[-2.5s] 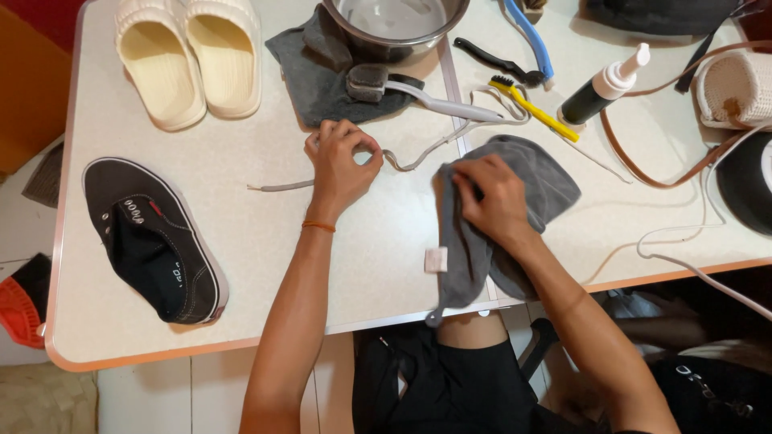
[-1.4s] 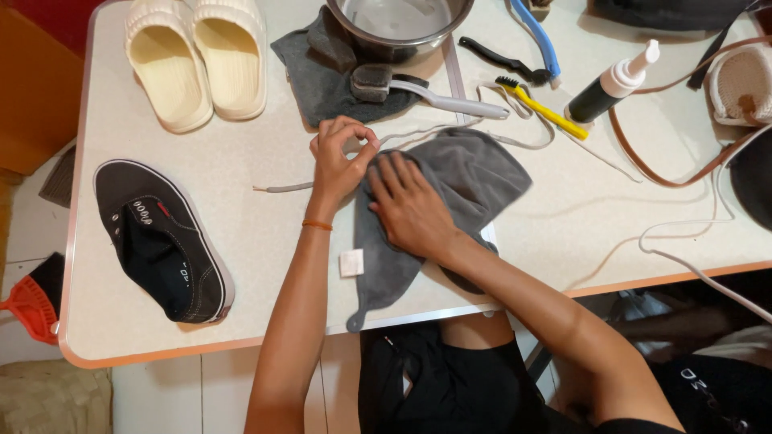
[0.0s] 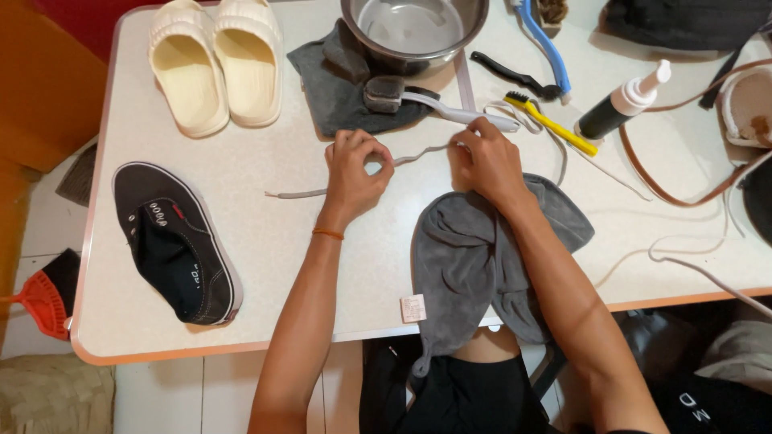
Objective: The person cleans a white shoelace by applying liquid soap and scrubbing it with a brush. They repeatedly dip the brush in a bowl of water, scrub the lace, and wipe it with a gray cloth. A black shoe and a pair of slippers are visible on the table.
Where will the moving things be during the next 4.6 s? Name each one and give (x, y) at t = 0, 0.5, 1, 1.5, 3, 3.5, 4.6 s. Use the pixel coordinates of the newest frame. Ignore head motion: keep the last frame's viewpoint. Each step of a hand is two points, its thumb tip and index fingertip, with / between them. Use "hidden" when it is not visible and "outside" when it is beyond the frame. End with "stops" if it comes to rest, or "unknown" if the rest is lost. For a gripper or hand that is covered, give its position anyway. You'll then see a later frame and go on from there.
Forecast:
white shoelace: (464, 141) (473, 156) (468, 156) (472, 151) (465, 146) (472, 143) (461, 146)
black soap bottle with white pump: (619, 106) (619, 106) (619, 106) (619, 106) (619, 106) (619, 106) (464, 173)
left hand: (391, 167)/(387, 166) (396, 171)/(392, 167) (423, 185)/(426, 169) (421, 184)/(424, 170) (377, 142)/(375, 144) (389, 168)/(393, 166) (392, 178)/(390, 160)
right hand: (457, 150)/(454, 146) (479, 152)/(480, 153) (460, 162)/(458, 155) (470, 154)/(473, 151) (465, 150)/(464, 149) (513, 118)/(509, 102) (448, 196)/(430, 136)

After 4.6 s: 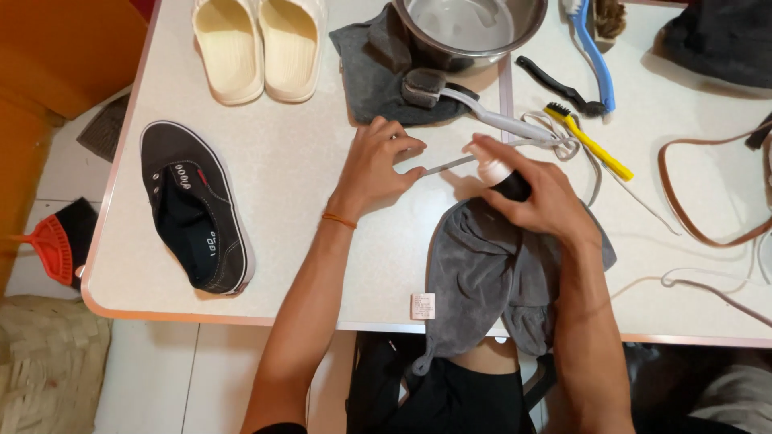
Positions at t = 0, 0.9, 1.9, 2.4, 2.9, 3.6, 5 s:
black soap bottle with white pump: (501, 175) (443, 190) (483, 172) (482, 174) (487, 172) (581, 134) (688, 142)
left hand: (422, 170)/(422, 152) (403, 176)/(408, 149) (400, 174)/(407, 149) (401, 176)/(407, 148) (400, 175)/(406, 150) (403, 166)/(410, 152) (397, 166)/(400, 174)
right hand: (479, 197)/(471, 132) (442, 209)/(414, 161) (472, 192)/(459, 139) (470, 195)/(457, 148) (473, 196)/(465, 150) (545, 133)/(607, 76) (477, 106)/(481, 91)

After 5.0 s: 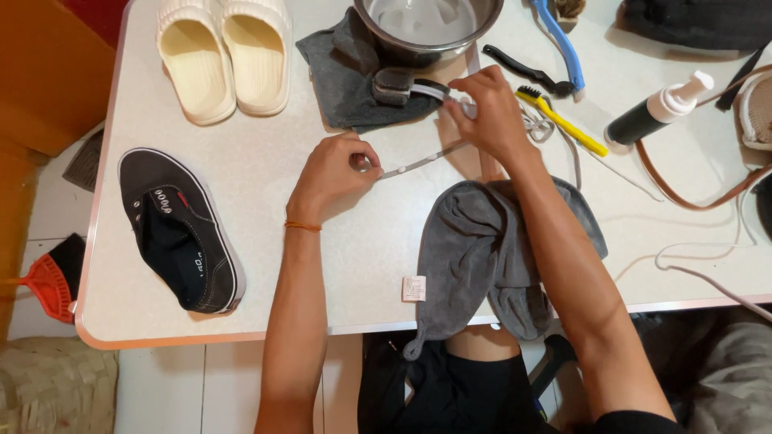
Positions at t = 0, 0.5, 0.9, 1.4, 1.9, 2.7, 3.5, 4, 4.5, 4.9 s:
white shoelace: (464, 143) (472, 141) (482, 136) (482, 137) (482, 133) (439, 138) (475, 135) (476, 130) (474, 133) (476, 126)
gray long-handled scrub brush: (454, 99) (469, 86) (465, 178) (475, 175) (465, 174) (541, 146) (489, 163) (488, 158) (502, 160) (493, 151)
right hand: (447, 101)/(449, 87) (478, 100)/(457, 66) (453, 179)/(420, 163) (466, 174)/(432, 162) (456, 174)/(419, 160) (523, 146)/(498, 130) (477, 164)/(449, 151) (476, 160)/(445, 143) (489, 166)/(467, 145) (480, 154)/(445, 139)

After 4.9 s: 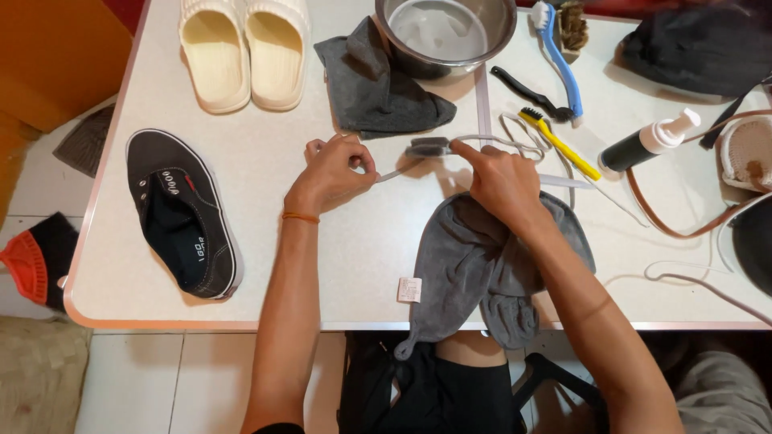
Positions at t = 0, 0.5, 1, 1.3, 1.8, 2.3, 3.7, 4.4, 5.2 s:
white shoelace: (482, 137) (479, 135) (474, 138) (475, 136) (474, 135) (477, 134) (479, 133) (459, 128) (466, 135)
gray long-handled scrub brush: (497, 163) (501, 162) (460, 182) (464, 182) (479, 176) (498, 167) (557, 130) (524, 16) (572, 51)
right hand: (482, 165)/(450, 148) (485, 163)/(457, 143) (450, 187)/(421, 166) (453, 186)/(421, 165) (469, 182)/(438, 163) (481, 168)/(462, 148) (530, 132)/(511, 110) (503, 24)/(494, 12) (555, 46)/(531, 20)

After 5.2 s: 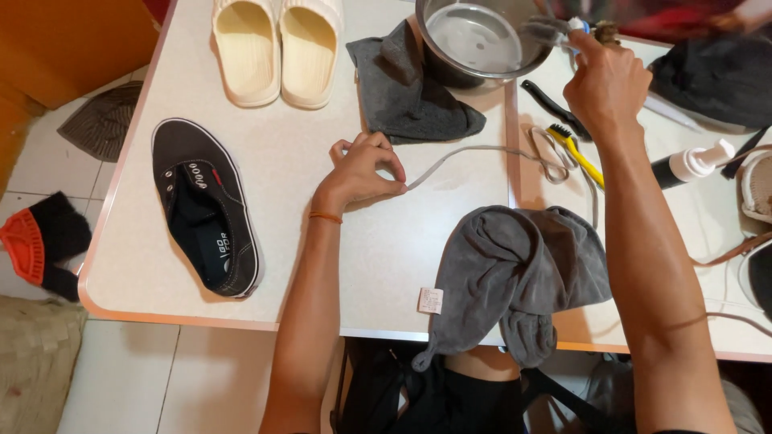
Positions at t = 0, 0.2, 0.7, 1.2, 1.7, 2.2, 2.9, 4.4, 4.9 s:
white shoelace: (498, 148) (498, 148) (458, 162) (515, 156) (510, 156) (502, 154) (499, 150) (428, 180) (415, 185)
gray long-handled scrub brush: (610, 72) (592, 102) (550, 168) (545, 188) (533, 193) (495, 207) (510, 199) (540, 130) (514, 136)
right hand: (593, 66)/(571, 38) (574, 92)/(559, 65) (528, 168)/(502, 145) (519, 186)/(503, 159) (512, 190)/(496, 163) (484, 210)/(458, 178) (480, 192)/(464, 174) (483, 157)/(479, 148) (463, 164)/(459, 155)

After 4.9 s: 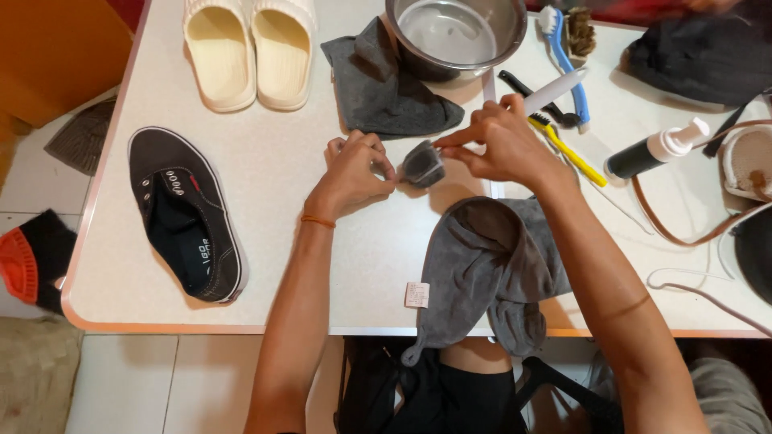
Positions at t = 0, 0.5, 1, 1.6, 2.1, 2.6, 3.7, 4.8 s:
white shoelace: (397, 180) (396, 182) (398, 179) (429, 166) (423, 170) (431, 164) (417, 173) (397, 182)
gray long-handled scrub brush: (492, 125) (486, 124) (491, 121) (542, 119) (533, 132) (548, 120) (534, 114) (493, 128)
right hand: (443, 156)/(439, 148) (436, 157)/(432, 149) (444, 156)/(438, 146) (488, 139)/(486, 130) (485, 154)/(481, 143) (496, 143)/(493, 135) (472, 135)/(471, 129) (442, 157)/(438, 148)

